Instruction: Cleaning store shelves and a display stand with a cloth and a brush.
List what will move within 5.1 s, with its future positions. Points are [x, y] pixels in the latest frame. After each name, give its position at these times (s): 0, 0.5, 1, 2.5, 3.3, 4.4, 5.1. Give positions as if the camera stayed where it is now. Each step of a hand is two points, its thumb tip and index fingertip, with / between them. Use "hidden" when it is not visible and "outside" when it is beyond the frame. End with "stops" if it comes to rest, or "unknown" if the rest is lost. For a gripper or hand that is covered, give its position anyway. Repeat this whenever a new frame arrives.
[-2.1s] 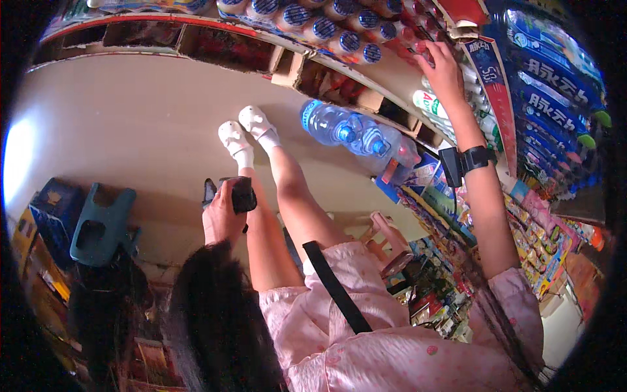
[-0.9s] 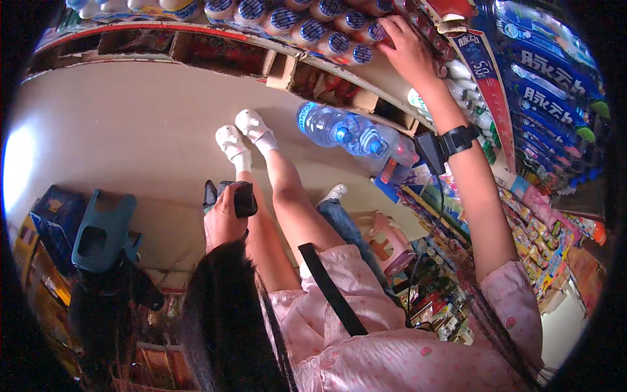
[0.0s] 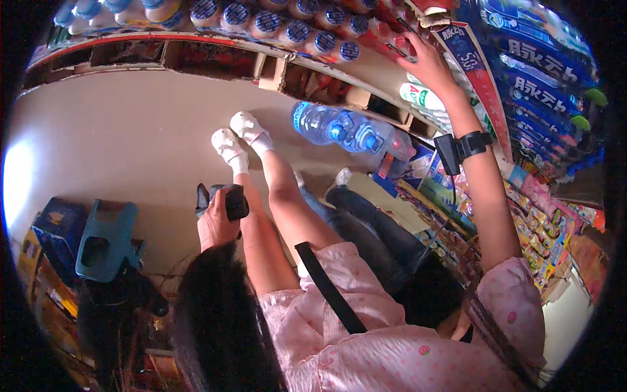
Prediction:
pack of small red-capped bottles: [386, 41] [395, 55] [379, 71] [386, 74] stops
pack of small red-capped bottles: hidden hidden hidden [395, 30] [386, 48] stops
right hand: [397, 57]/[402, 31] [407, 75]/[411, 50] [398, 90]/[397, 62] [404, 44]/[405, 22] [399, 62]/[397, 43] [430, 39]/[433, 31] [408, 39]/[409, 17]

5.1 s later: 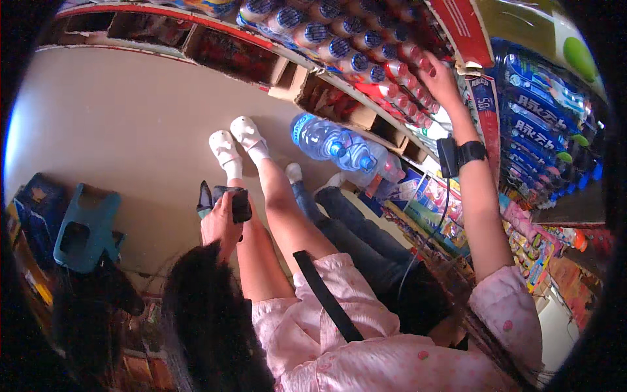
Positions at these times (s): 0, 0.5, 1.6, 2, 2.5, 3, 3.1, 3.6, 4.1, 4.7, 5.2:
dark gray cloth mitt: [234, 204] [220, 208] [232, 206] [236, 205] [233, 206] [238, 207] [240, 206] [246, 204] [239, 204] [236, 202] [237, 186]
pack of small red-capped bottles: hidden hidden outside outside outside [442, 32] [444, 30] [436, 31] [427, 43] [420, 47] hidden
left hand: [235, 214]/[232, 199] [223, 218]/[218, 200] [235, 217]/[227, 200] [238, 214]/[235, 200] [237, 215]/[231, 197] [242, 215]/[238, 199] [243, 215]/[240, 198] [248, 211]/[245, 197] [243, 215]/[239, 196] [238, 211]/[234, 191] [233, 203]/[229, 175]
right hand: [420, 71]/[424, 50] [420, 76]/[418, 57] outside outside outside [434, 36]/[444, 25] [433, 34]/[445, 23] [432, 39]/[440, 20] [432, 54]/[431, 39] [434, 66]/[432, 43] [359, 202]/[354, 186]

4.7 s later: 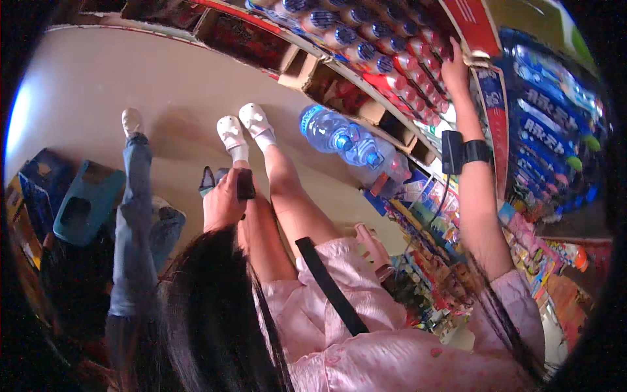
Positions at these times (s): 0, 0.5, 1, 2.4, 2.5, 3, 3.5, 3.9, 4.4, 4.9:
dark gray cloth mitt: [240, 183] [241, 165] [183, 362] hidden hidden hidden hidden hidden hidden hidden
left hand: [240, 192]/[239, 172] [235, 181]/[234, 152] [201, 374]/[176, 371] unknown
right hand: [451, 66]/[450, 44] [362, 193]/[358, 177] [210, 362]/[185, 339] unknown

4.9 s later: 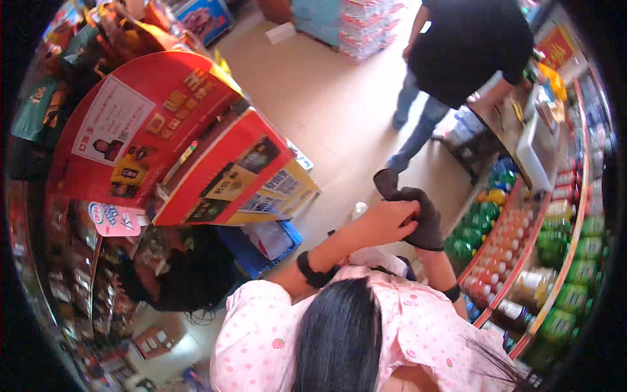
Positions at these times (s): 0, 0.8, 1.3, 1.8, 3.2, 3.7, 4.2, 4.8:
dark gray cloth mitt: [416, 214] [351, 103] [298, 106] [314, 108] [291, 113] [290, 118] [293, 109] [295, 99]
left hand: [415, 223]/[413, 213] [303, 150]/[296, 140] [233, 159]/[217, 144] [226, 156]/[228, 149] [229, 147]/[228, 147] [229, 154]/[232, 152] [228, 150]/[232, 149] [233, 158]/[232, 156]
right hand: [406, 211]/[403, 195] [342, 121]/[327, 111] [293, 130]/[247, 110] [304, 117]/[265, 101] [275, 138]/[258, 120] [272, 138]/[254, 115] [275, 132]/[255, 112] [275, 123]/[255, 113]

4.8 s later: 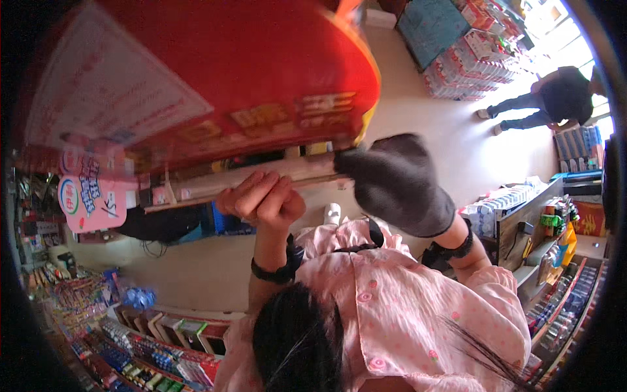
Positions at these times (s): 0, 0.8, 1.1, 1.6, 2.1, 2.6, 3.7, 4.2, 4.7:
dark gray cloth mitt: [400, 184] [372, 193] [361, 203] [348, 207] [354, 216] [274, 227] [353, 215] [379, 220] [292, 235]
left hand: [282, 191]/[281, 186] [262, 186]/[263, 184] [262, 184]/[265, 182] [277, 182]/[274, 182] [205, 218]/[192, 212] [198, 211]/[164, 202] [200, 211]/[168, 195] [200, 214]/[166, 201] [209, 198]/[186, 192]
right hand: [357, 187]/[346, 165] [335, 187]/[322, 167] [325, 209]/[319, 196] [313, 198]/[299, 163] [334, 190]/[320, 161] [250, 236]/[224, 196] [322, 210]/[305, 181] [349, 212]/[343, 195] [272, 222]/[254, 196]

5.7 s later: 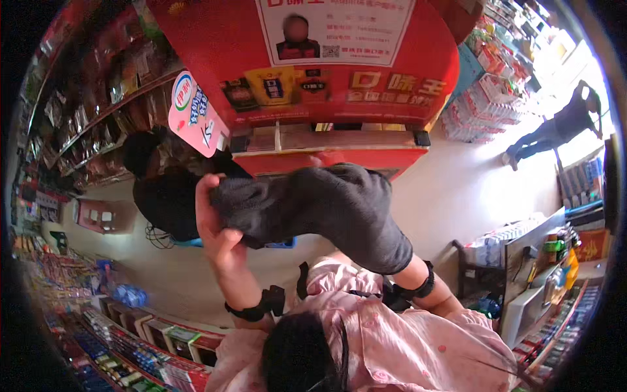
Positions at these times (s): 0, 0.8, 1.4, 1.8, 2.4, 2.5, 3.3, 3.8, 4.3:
dark gray cloth mitt: [328, 211] [322, 194] [341, 195] [349, 177] [343, 173] [339, 173] [339, 172] [340, 171] [333, 171]
left hand: [246, 222]/[224, 178] [265, 170]/[261, 147] [281, 169]/[263, 157] [284, 165]/[267, 153] [280, 176]/[262, 162] [279, 174]/[263, 159] [281, 169]/[265, 148] [274, 167]/[260, 142] [275, 159]/[262, 141]
right hand: [312, 217]/[304, 184] [303, 203]/[276, 175] [331, 202]/[304, 176] [321, 175]/[303, 149] [313, 179]/[293, 160] [313, 177]/[293, 157] [308, 173]/[283, 150] [307, 173]/[288, 152] [299, 164]/[282, 145]

